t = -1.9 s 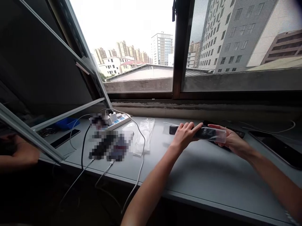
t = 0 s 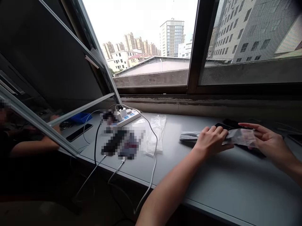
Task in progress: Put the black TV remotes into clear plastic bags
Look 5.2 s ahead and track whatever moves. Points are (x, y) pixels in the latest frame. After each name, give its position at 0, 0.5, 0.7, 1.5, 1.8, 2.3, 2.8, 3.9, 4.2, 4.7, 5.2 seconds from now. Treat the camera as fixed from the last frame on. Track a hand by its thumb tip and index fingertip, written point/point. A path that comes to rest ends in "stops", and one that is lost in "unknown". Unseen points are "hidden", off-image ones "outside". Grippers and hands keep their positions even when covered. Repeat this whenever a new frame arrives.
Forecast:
black TV remote: (204, 138) (201, 136) (198, 135) (203, 136) (199, 133) (192, 125) (195, 124) (199, 126) stops
clear plastic bag: (217, 137) (214, 136) (209, 137) (212, 138) (207, 133) (198, 125) (201, 123) (204, 124) stops
black TV remote: (245, 148) (245, 148) (245, 148) (250, 142) (246, 141) (243, 140) (257, 127) (279, 120) (264, 125) (267, 124) (265, 123)
clear plastic bag: (155, 134) (155, 134) (155, 134) (155, 134) (155, 134) (155, 134) (155, 134) (156, 130) (170, 126) (180, 125) (188, 130)
left hand: (235, 144)/(224, 135) (223, 139)/(222, 133) (220, 139)/(219, 134) (199, 141)/(201, 139) (194, 135)/(199, 134) (188, 127)/(193, 123) (198, 129)/(197, 121) (159, 117)/(160, 115) (188, 123)/(189, 124) (190, 120)/(197, 114) (202, 131)/(206, 131)
right hand: (241, 136)/(238, 125) (245, 131)/(242, 128) (242, 135)/(242, 132) (235, 141)/(235, 133) (232, 143)/(234, 135) (234, 142)/(235, 135) (248, 128)/(249, 120) (260, 123)/(265, 116) (247, 127)/(253, 118) (256, 127)/(252, 118) (269, 132)/(246, 128)

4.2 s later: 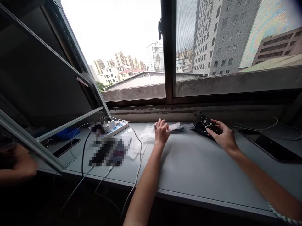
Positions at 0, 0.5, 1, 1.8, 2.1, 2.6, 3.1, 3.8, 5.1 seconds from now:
black TV remote: (209, 125) (205, 124) (205, 123) (213, 119) (213, 122) (209, 122) (208, 125) (216, 127) (211, 131)
clear plastic bag: (152, 133) (159, 131) (167, 135) (169, 136) (170, 137) (169, 136) (167, 138) (170, 138) (172, 139)
left hand: (168, 129)/(169, 130) (169, 127)/(174, 121) (180, 135)/(183, 134) (179, 135)/(183, 131) (186, 139)/(187, 130) (183, 134)/(187, 132) (180, 134)/(184, 135) (186, 137)/(187, 130) (196, 143)/(193, 136)
right hand: (207, 128)/(211, 121) (210, 127)/(207, 121) (218, 130)/(205, 129) (213, 123)/(213, 120) (220, 120)/(224, 117) (210, 123)/(221, 121) (207, 131)/(200, 131) (223, 121)/(228, 119) (225, 119)/(222, 121)

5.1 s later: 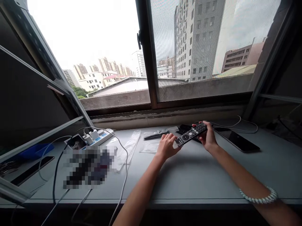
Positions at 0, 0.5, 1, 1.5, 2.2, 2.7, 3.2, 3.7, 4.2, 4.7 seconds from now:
black TV remote: (191, 134) (185, 135) (176, 141) (171, 143) (172, 137) (165, 142) (159, 144) (159, 145) (160, 144) (157, 141)
clear plastic bag: (158, 146) (154, 148) (154, 148) (155, 147) (161, 143) (164, 143) (165, 143) (164, 145) (166, 142) (162, 141)
left hand: (181, 146)/(178, 140) (178, 147)/(174, 144) (177, 146)/(174, 142) (181, 146)/(176, 137) (176, 141)/(171, 134) (177, 143)/(175, 134) (182, 147)/(180, 136) (183, 147)/(180, 137) (178, 146)/(172, 137) (175, 143)/(169, 136)
right hand: (202, 122)/(200, 124) (198, 122)/(189, 125) (187, 131)/(179, 130) (183, 136)/(173, 135) (193, 125)/(187, 125) (185, 134)/(182, 135) (181, 141)/(179, 137) (180, 140)/(179, 136) (191, 130)/(186, 131) (179, 138)/(179, 134)

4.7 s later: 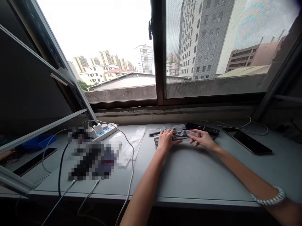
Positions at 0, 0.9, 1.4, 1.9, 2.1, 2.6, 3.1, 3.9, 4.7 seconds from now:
black TV remote: (171, 137) (162, 138) (162, 137) (165, 138) stops
clear plastic bag: (176, 137) (168, 136) (167, 135) (171, 137) stops
black TV remote: hidden (197, 132) (197, 131) (197, 133) (197, 133) (197, 135) (200, 126) stops
clear plastic bag: (132, 146) (132, 146) (132, 146) (132, 146) (131, 148) (134, 144) (147, 141) (151, 139) (148, 139)
left hand: (182, 141)/(175, 133) (172, 137)/(164, 128) (169, 132)/(161, 127) (148, 134)/(145, 133) (148, 134)/(145, 133) (146, 130)/(144, 124) (162, 133)/(165, 127) (167, 130)/(166, 124) (160, 132)/(162, 133)
right hand: (188, 136)/(187, 132) (198, 130)/(195, 128) (199, 134)/(195, 132) (202, 135)/(202, 134) (200, 137)/(201, 133) (198, 139)/(199, 133) (202, 129)/(201, 121) (206, 128)/(197, 125) (207, 126)/(202, 121)

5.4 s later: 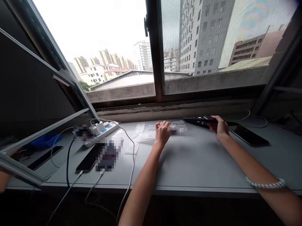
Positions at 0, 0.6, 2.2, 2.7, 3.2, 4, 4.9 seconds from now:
black TV remote: (203, 121) (198, 125) hidden hidden (193, 134) (185, 136) (182, 142)
clear plastic bag: (153, 133) (160, 134) hidden hidden (163, 137) (159, 138) (165, 141)
left hand: (171, 128)/(171, 126) (179, 135)/(179, 130) unknown

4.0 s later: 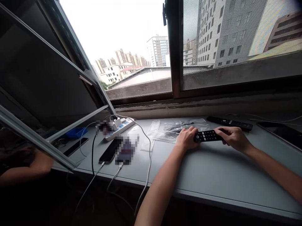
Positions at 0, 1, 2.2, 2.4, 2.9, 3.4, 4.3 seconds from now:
black TV remote: (208, 136) (203, 142) (209, 142) (208, 139) (216, 127) (207, 125) (193, 131)
clear plastic bag: (176, 136) (184, 140) (192, 139) (192, 137) (198, 130) (189, 127) (194, 132)
left hand: (199, 142)/(197, 134) (211, 145)/(207, 137) (222, 147)/(221, 131) (218, 143)/(218, 130) (207, 135)/(202, 127) (197, 132)/(192, 125) (203, 134)/(196, 129)
right hand: (214, 130)/(213, 135) (210, 136)/(212, 141) (216, 140)/(216, 140) (213, 137)/(213, 136) (231, 116)/(227, 118) (229, 116)/(220, 114) (216, 129)/(207, 123)

